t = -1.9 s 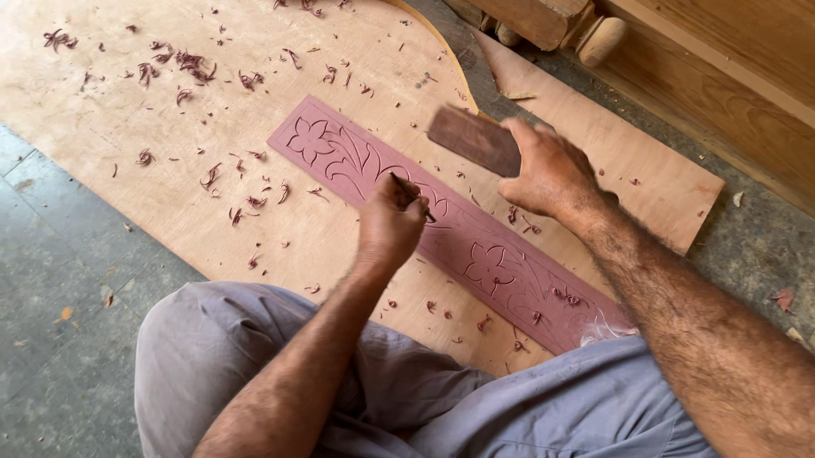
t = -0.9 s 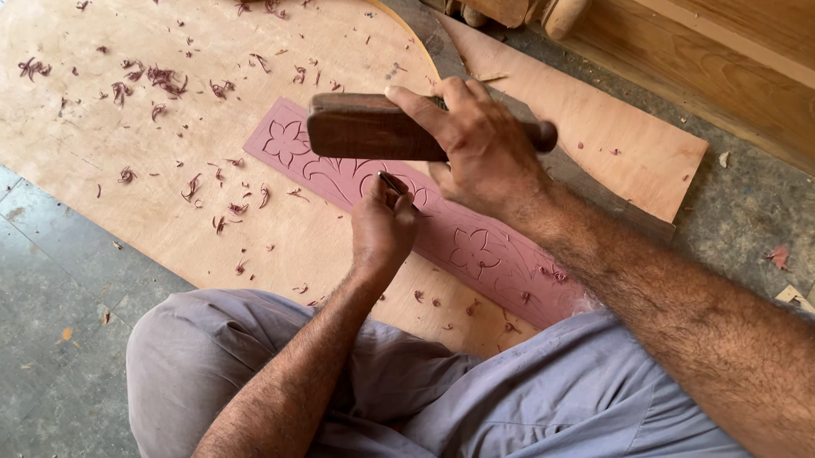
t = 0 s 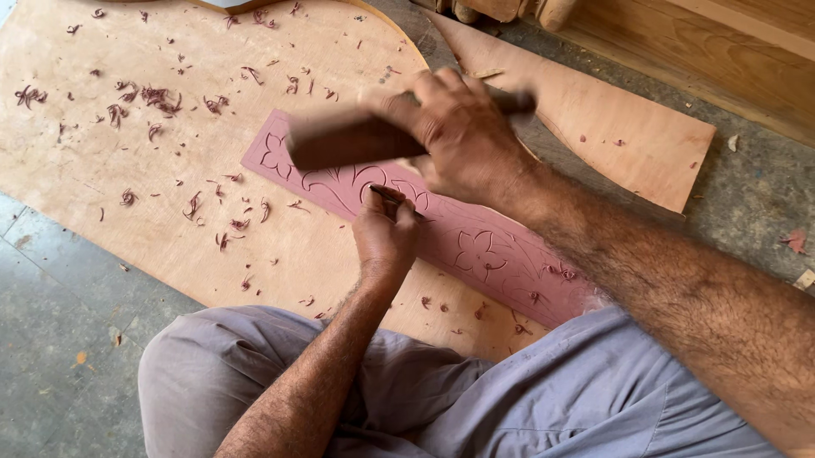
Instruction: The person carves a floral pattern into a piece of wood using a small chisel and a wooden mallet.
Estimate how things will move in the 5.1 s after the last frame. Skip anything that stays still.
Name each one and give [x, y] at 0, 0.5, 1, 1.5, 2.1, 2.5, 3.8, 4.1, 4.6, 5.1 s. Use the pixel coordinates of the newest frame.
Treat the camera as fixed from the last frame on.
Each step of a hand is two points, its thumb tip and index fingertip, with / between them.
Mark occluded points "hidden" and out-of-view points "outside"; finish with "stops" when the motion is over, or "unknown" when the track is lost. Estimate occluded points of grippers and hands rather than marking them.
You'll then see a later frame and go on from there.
dark wooden mallet: [405, 125] [406, 126] [398, 135] [406, 139] [395, 155] [417, 131] [411, 140] [412, 140] [437, 124] [527, 112]
small metal chisel: [396, 201] [398, 204] [396, 205] [396, 207] [390, 207] [382, 202] [398, 210] [394, 210] [364, 197] [390, 207]
left hand: [408, 201]/[403, 203] [409, 203]/[404, 203] [407, 201]/[404, 204] [410, 202]/[407, 204] [408, 203]/[406, 206] [394, 195]/[388, 198] [409, 204]/[404, 205] [412, 206]/[408, 205] [373, 190]/[371, 191] [398, 201]/[399, 202]
right hand: [400, 162]/[366, 103] [409, 141]/[369, 104] [403, 141]/[357, 118] [400, 141]/[352, 130] [394, 177]/[360, 137] [415, 139]/[379, 115] [403, 157]/[367, 137] [402, 179]/[372, 149] [445, 137]/[410, 98] [539, 142]/[507, 59]

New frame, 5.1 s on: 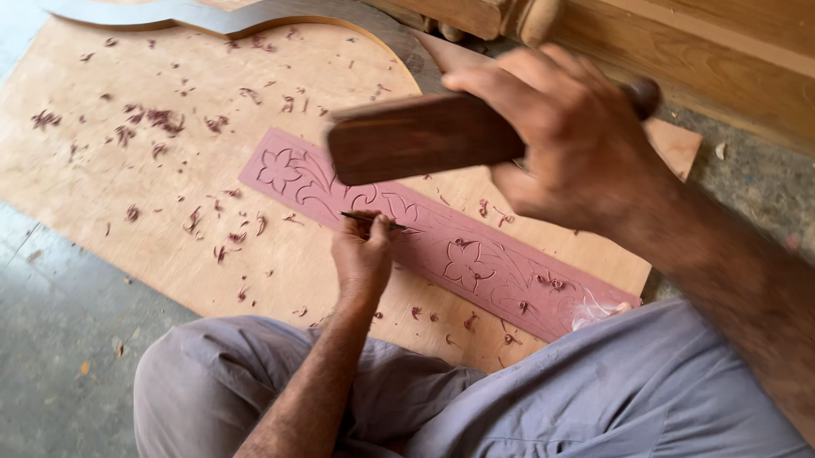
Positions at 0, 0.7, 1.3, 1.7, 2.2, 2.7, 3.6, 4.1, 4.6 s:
dark wooden mallet: [484, 127] [390, 198] [573, 112] [572, 214] [537, 226] [524, 221] [540, 207] [546, 163] [395, 177]
small metal chisel: [374, 221] [395, 233] [388, 234] [439, 245] [428, 247] [429, 250] [403, 249] [369, 249] [382, 240]
left hand: [383, 215]/[384, 216] [398, 225]/[408, 226] [398, 232]/[402, 230] [429, 244]/[430, 227] [421, 249]/[421, 226] [422, 250]/[420, 229] [399, 245]/[397, 229] [378, 235]/[373, 240] [393, 227]/[391, 230]
right hand: [499, 154]/[460, 79] [399, 214]/[352, 199] [571, 139]/[579, 65] [564, 222]/[556, 187] [539, 240]/[518, 198] [531, 222]/[503, 185] [539, 213]/[521, 176] [541, 169]/[531, 120] [404, 176]/[384, 130]

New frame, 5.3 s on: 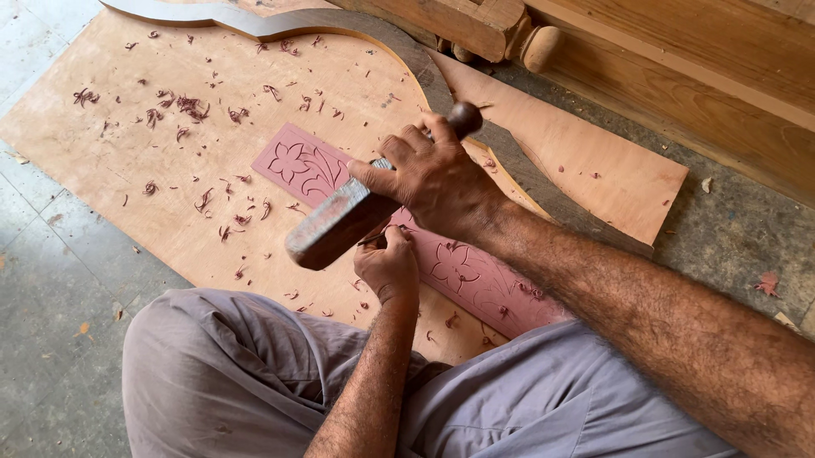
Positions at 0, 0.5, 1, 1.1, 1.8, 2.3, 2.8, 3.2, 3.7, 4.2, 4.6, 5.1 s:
dark wooden mallet: [379, 191] [430, 132] [411, 126] [401, 134] [383, 142] [385, 153] [390, 147] [405, 133] [430, 110] [530, 258] [510, 244] [511, 239]
small metal chisel: [382, 237] [364, 213] [371, 212] [373, 212] [372, 213] [376, 212] [365, 210] [373, 209] [365, 213] [421, 245] [420, 247] [423, 258]
left hand: [391, 226]/[395, 220] [374, 212]/[366, 208] [382, 215]/[379, 212] [382, 215]/[379, 213] [383, 213]/[381, 212] [386, 214]/[382, 215] [375, 209]/[373, 206] [381, 210]/[379, 207] [373, 214]/[377, 210] [416, 249]/[426, 223] [414, 248]/[423, 221] [417, 253]/[423, 228]
right hand: [385, 181]/[354, 163] [433, 124]/[412, 97] [423, 132]/[404, 87] [415, 131]/[389, 101] [412, 146]/[375, 113] [385, 149]/[367, 124] [394, 147]/[370, 120] [425, 134]/[388, 100] [461, 124]/[438, 70] [536, 251]/[509, 229] [509, 240]/[500, 211] [511, 234]/[505, 197]

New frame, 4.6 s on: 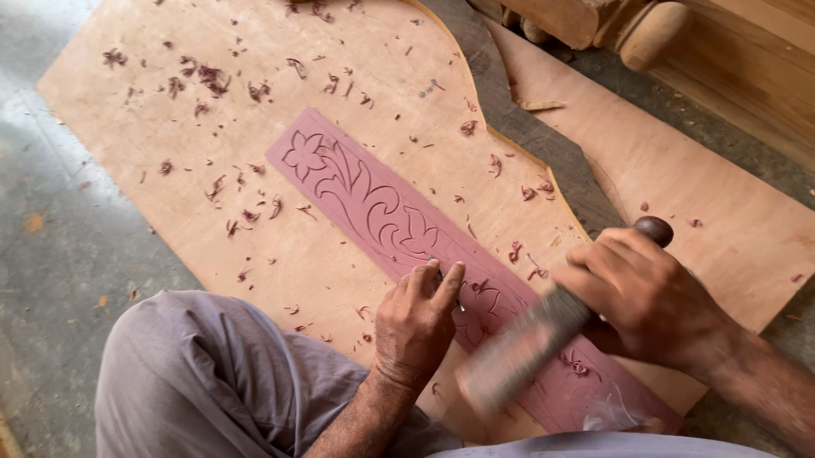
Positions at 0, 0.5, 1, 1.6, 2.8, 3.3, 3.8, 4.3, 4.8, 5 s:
dark wooden mallet: [563, 318] [566, 310] [568, 306] [630, 276] [697, 255] [716, 238] [687, 154] [614, 153] [574, 167] [540, 183]
small metal chisel: [450, 289] [451, 301] [455, 296] [396, 271] [377, 323] [377, 323] [377, 323] [394, 246] [392, 262] [385, 264]
left hand: [442, 289]/[457, 261] [445, 295]/[456, 270] [449, 300]/[458, 269] [402, 264]/[405, 246] outside outside [278, 229]/[296, 218] [429, 252]/[403, 233] [414, 258]/[403, 250] [408, 248]/[408, 236]
right hand: [564, 309]/[558, 273] [568, 300]/[570, 255] [577, 278]/[573, 251] [621, 267]/[648, 231] [676, 313]/[751, 248] [684, 310]/[771, 242] [607, 206]/[647, 161] [561, 204]/[611, 171] [535, 221]/[587, 161] [518, 231]/[546, 155]

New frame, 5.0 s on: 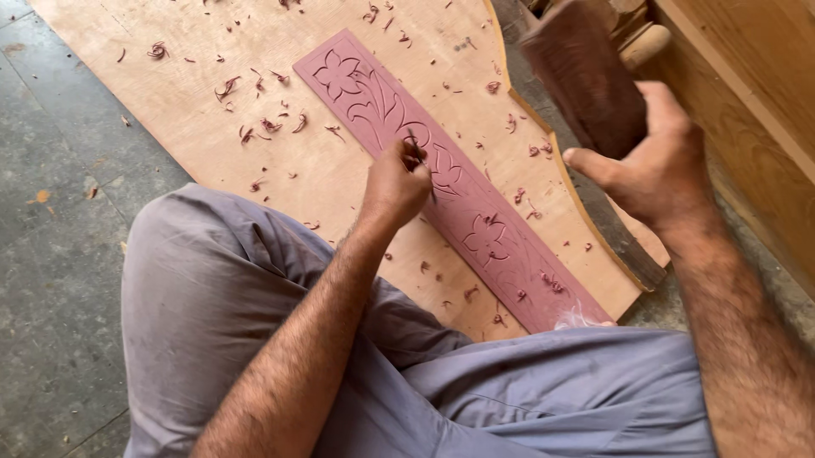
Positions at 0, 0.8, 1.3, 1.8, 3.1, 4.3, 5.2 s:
dark wooden mallet: [605, 114] [567, 110] [548, 109] [542, 102] [517, 103] [501, 101] [531, 92]
small metal chisel: [423, 169] [456, 156] [462, 155] [451, 155] [451, 166] [451, 174] [447, 166]
left hand: [426, 167]/[423, 158] [454, 162]/[457, 153] [460, 165]/[463, 159] [454, 166]/[452, 161] [455, 175]/[449, 173] [453, 180]/[450, 179] [452, 174]/[448, 171]
right hand: [572, 151]/[616, 94] [559, 140]/[574, 63] [548, 139]/[534, 70] [552, 113]/[509, 74] [518, 108]/[502, 62] [510, 116]/[498, 62] [554, 102]/[530, 56]

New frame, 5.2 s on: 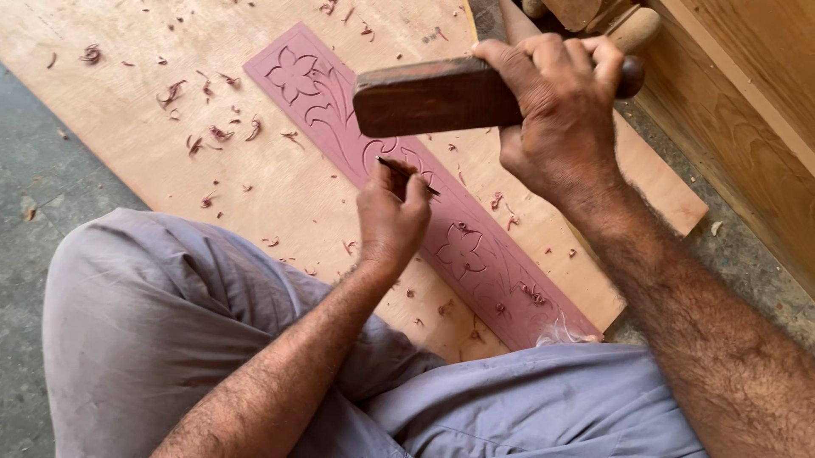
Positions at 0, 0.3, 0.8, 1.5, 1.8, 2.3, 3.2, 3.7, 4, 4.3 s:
dark wooden mallet: [490, 92] [505, 83] [472, 118] [535, 58] [707, 127] [594, 191] [563, 195] [561, 189] [554, 193] [527, 200]
small metal chisel: [407, 176] [406, 176] [420, 188] [441, 188] [409, 109] [484, 176] [481, 187] stops
left hand: [419, 180]/[415, 177] [409, 178]/[407, 174] [428, 191]/[425, 187] [448, 192]/[452, 189] [409, 101]/[413, 91] [471, 182]/[496, 174] [461, 182]/[479, 199] [463, 180]/[478, 196] stops
right hand: [517, 101]/[485, 53] [532, 109]/[507, 45] [493, 124]/[469, 74] [543, 107]/[562, 29] [645, 148]/[719, 80] [540, 212]/[589, 186] [518, 213]/[562, 196] [518, 210]/[578, 173] [517, 211]/[574, 169] [513, 220]/[577, 163]

